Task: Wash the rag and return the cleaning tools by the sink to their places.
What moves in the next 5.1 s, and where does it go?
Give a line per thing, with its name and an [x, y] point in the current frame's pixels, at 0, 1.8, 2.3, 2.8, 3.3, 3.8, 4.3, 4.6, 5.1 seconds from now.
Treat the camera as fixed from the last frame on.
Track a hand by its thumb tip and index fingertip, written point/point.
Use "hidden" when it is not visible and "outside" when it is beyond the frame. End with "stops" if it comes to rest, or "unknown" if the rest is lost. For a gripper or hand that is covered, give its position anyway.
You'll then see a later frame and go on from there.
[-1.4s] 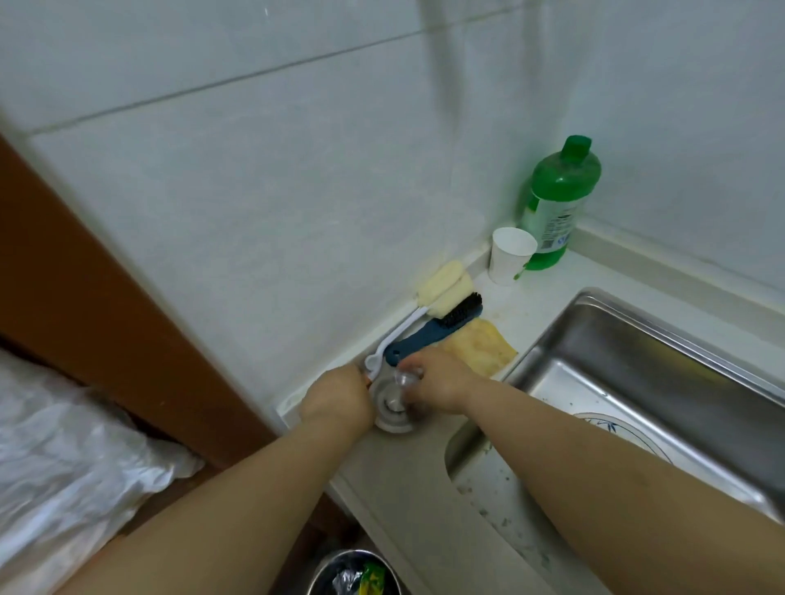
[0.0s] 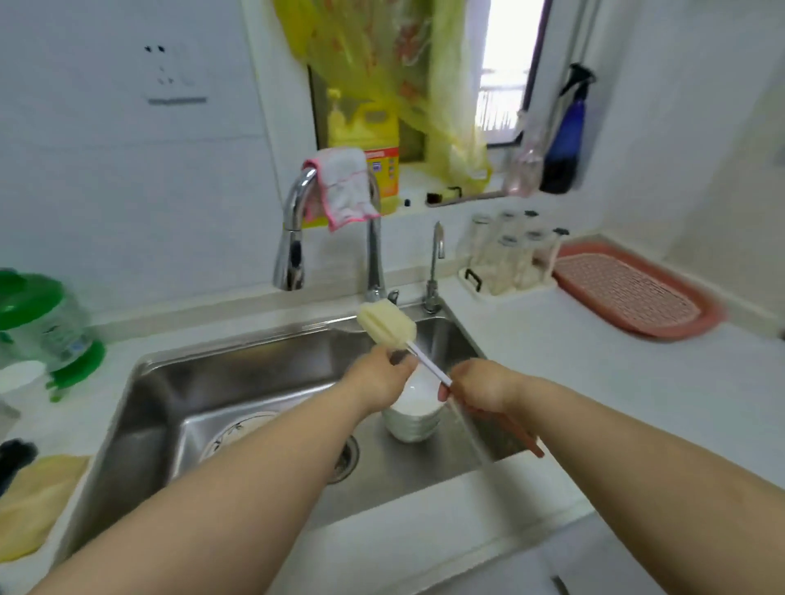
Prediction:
yellow sponge brush with long handle: [432, 366] hidden [597, 280] stops
glass pitcher with gray lid: hidden hidden hidden hidden hidden hidden outside outside [719, 322]
right hand: [452, 389]/[436, 396] [755, 309]/[745, 312] outside unknown

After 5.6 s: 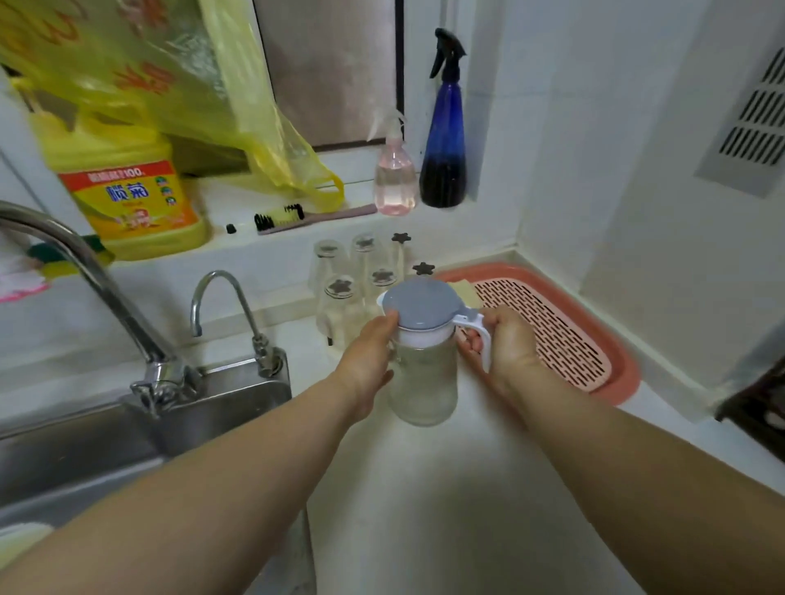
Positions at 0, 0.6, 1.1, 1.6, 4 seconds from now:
glass pitcher with gray lid: [424, 351] [423, 325] [419, 333] [387, 380] hidden
left hand: [393, 308]/[402, 314] [399, 289]/[397, 294] [399, 305]/[396, 322] [118, 524]/[132, 533] outside
right hand: [480, 326]/[476, 325] [476, 303]/[476, 296] unknown

